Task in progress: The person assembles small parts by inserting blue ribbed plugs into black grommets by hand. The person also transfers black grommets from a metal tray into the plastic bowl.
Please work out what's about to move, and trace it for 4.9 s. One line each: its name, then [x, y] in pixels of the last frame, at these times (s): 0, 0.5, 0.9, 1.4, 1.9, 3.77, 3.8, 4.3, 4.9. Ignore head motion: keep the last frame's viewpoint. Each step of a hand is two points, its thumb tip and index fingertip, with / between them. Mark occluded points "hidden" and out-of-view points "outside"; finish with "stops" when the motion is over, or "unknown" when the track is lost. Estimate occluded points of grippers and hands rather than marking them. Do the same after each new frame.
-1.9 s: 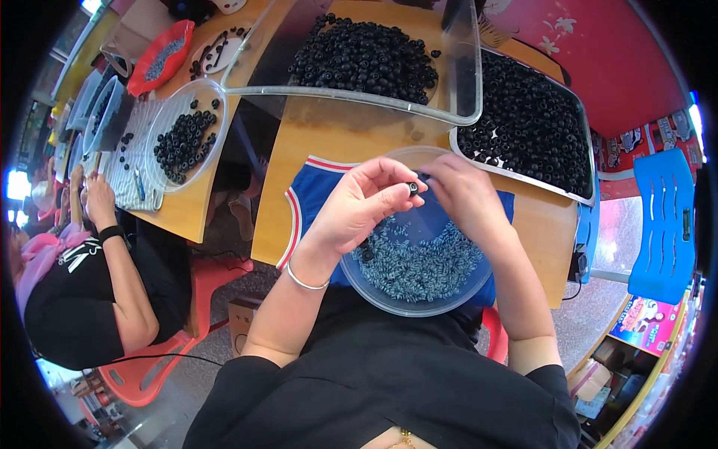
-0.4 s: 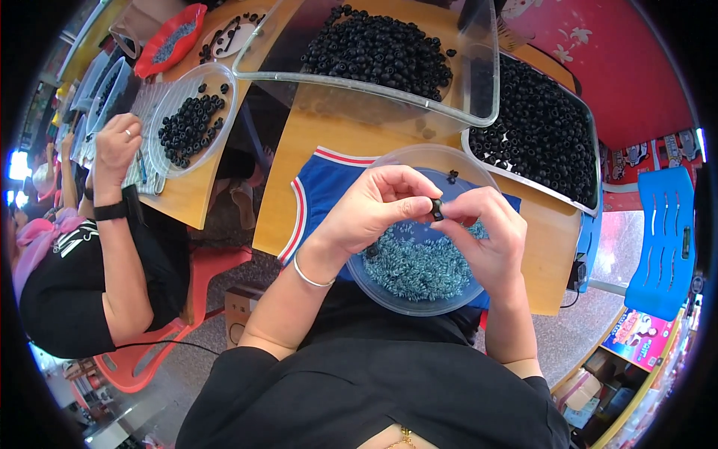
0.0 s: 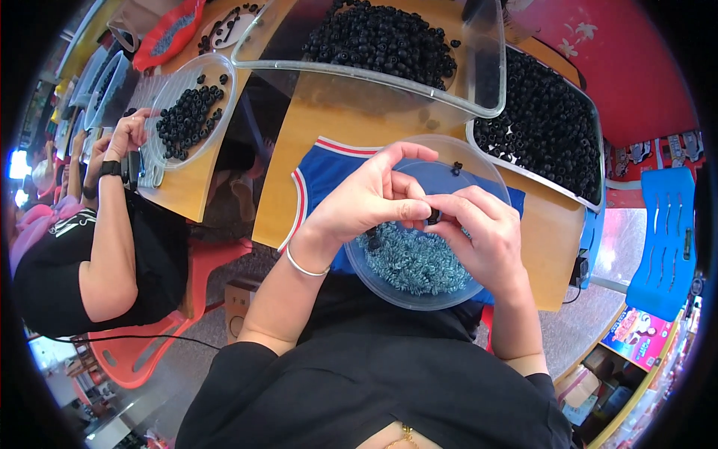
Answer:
black grommet: [433, 216] [434, 67] hidden hidden hidden hidden hidden hidden hidden
black grommet: hidden hidden hidden hidden [427, 196] [436, 197] [437, 198] [442, 202] [447, 209]
left hand: [433, 207]/[437, 155] [430, 79]/[432, 56] [391, 188]/[385, 177] [390, 214]/[392, 200] [423, 194]/[426, 184] [424, 191]/[433, 182] [425, 191]/[434, 182] [429, 197]/[440, 187] [437, 205]/[444, 192]
right hand: [433, 224]/[437, 202] [464, 196]/[473, 153] [436, 224]/[430, 210] [441, 214]/[441, 208] [450, 214]/[455, 203] [462, 208]/[461, 188] [462, 209]/[462, 188] [473, 206]/[469, 189] [451, 219]/[465, 206]

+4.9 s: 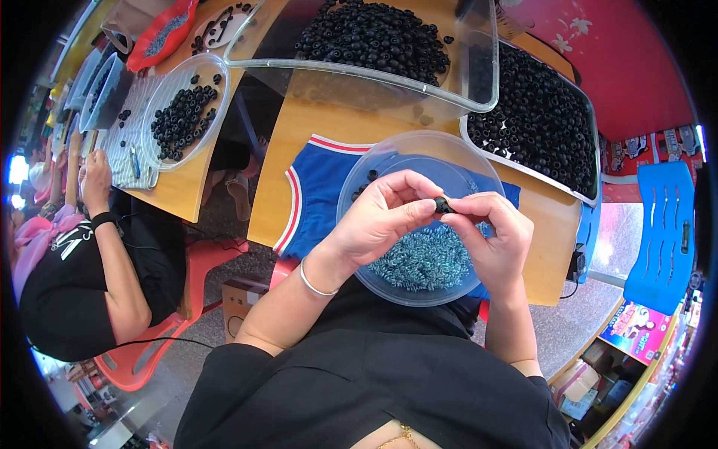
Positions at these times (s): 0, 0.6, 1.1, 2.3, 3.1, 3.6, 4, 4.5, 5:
black grommet: [441, 204] [441, 210] [436, 223] hidden hidden hidden hidden hidden hidden
black grommet: hidden hidden hidden hidden [411, 165] [394, 161] [409, 178] [427, 195] [422, 196]
blue ribbed plug: hidden hidden hidden hidden hidden hidden [433, 172] [434, 195] hidden
left hand: [431, 201]/[438, 188] [434, 201]/[445, 187] [434, 216]/[440, 174] [360, 199]/[372, 189] [400, 160]/[411, 151] [383, 160]/[397, 145] [401, 170]/[415, 160] [420, 187]/[425, 180] [412, 189]/[425, 179]
right hand: [445, 214]/[459, 202] [437, 221]/[453, 199] [424, 236]/[435, 209] [434, 215]/[436, 206] [429, 206]/[432, 202] [440, 167]/[438, 157] [445, 179]/[448, 169] [441, 204]/[451, 196] [477, 213]/[466, 191]

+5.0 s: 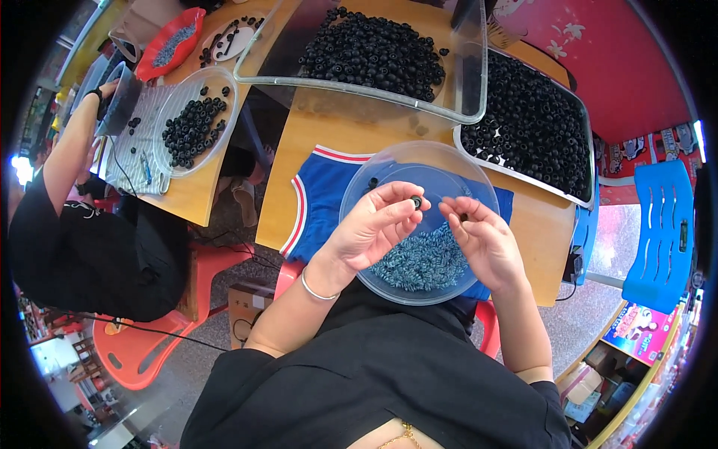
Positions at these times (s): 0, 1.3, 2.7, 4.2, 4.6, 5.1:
black grommet: [416, 202] [435, 220] [429, 239] hidden hidden hidden
left hand: [407, 196]/[420, 186] [427, 219]/[436, 202] [424, 232]/[436, 184] unknown
right hand: [469, 217]/[459, 196] [430, 235]/[451, 221] [412, 259]/[423, 226] [526, 195]/[531, 181] [510, 154]/[510, 141] [464, 146]/[465, 132]

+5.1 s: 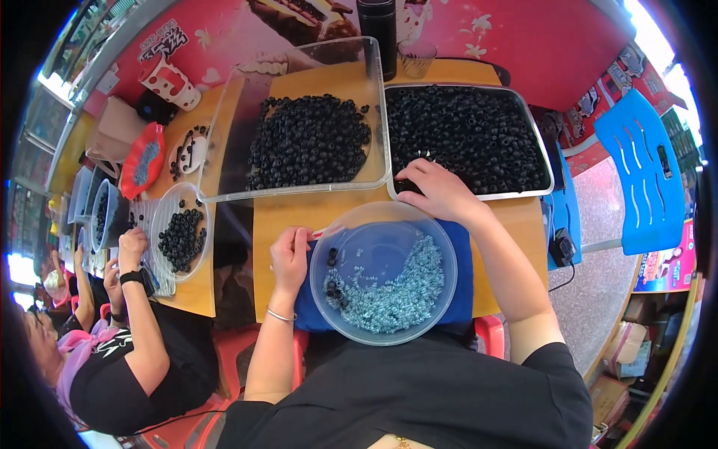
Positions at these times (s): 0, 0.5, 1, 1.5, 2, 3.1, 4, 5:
handful of black grommets: hidden hidden [425, 172] [441, 151] [434, 178] [342, 259] stops
left hand: [307, 225]/[313, 230] [311, 230]/[313, 232] [380, 273]/[377, 244] [388, 294]/[386, 269] [375, 292]/[375, 268] [310, 249]/[307, 247] stops
right hand: [408, 190]/[407, 177] [404, 189]/[408, 177] [416, 154]/[414, 158] [451, 128]/[430, 129] [448, 151]/[417, 148] [443, 153]/[432, 150] [412, 183]/[416, 183] [411, 180]/[408, 163]

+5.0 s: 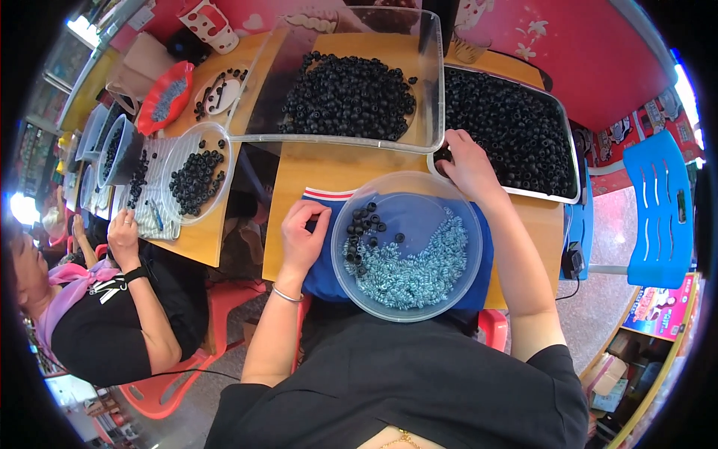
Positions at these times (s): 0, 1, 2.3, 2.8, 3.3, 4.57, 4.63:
handful of black grommets: [444, 155] [448, 180] hidden hidden hidden hidden hidden
right hand: [445, 160]/[445, 143] [445, 189]/[437, 176] [450, 156]/[445, 137] [455, 162]/[445, 149] [435, 163]/[446, 167] [413, 247]/[404, 229] [415, 244]/[404, 228]

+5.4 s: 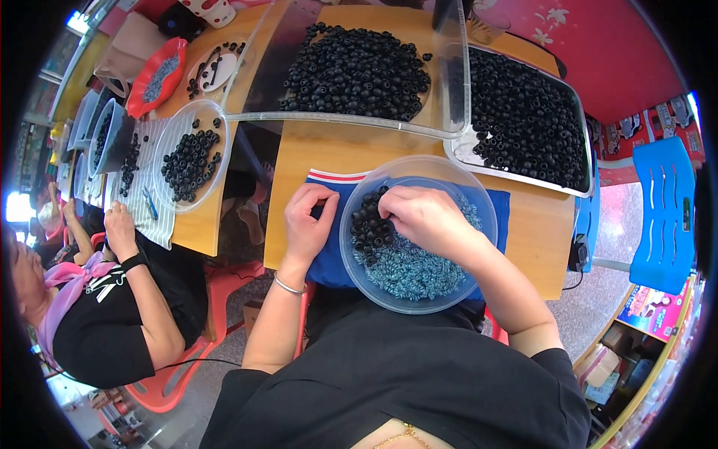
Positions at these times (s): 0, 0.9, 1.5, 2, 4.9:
left hand: [337, 194]/[335, 194] [353, 215]/[345, 200] [383, 246]/[384, 239] [340, 196]/[338, 188] [333, 192]/[334, 190]
right hand: [400, 214]/[393, 209] [407, 221]/[407, 210] [431, 229]/[438, 224] [484, 171]/[485, 167] [414, 187]/[393, 181]

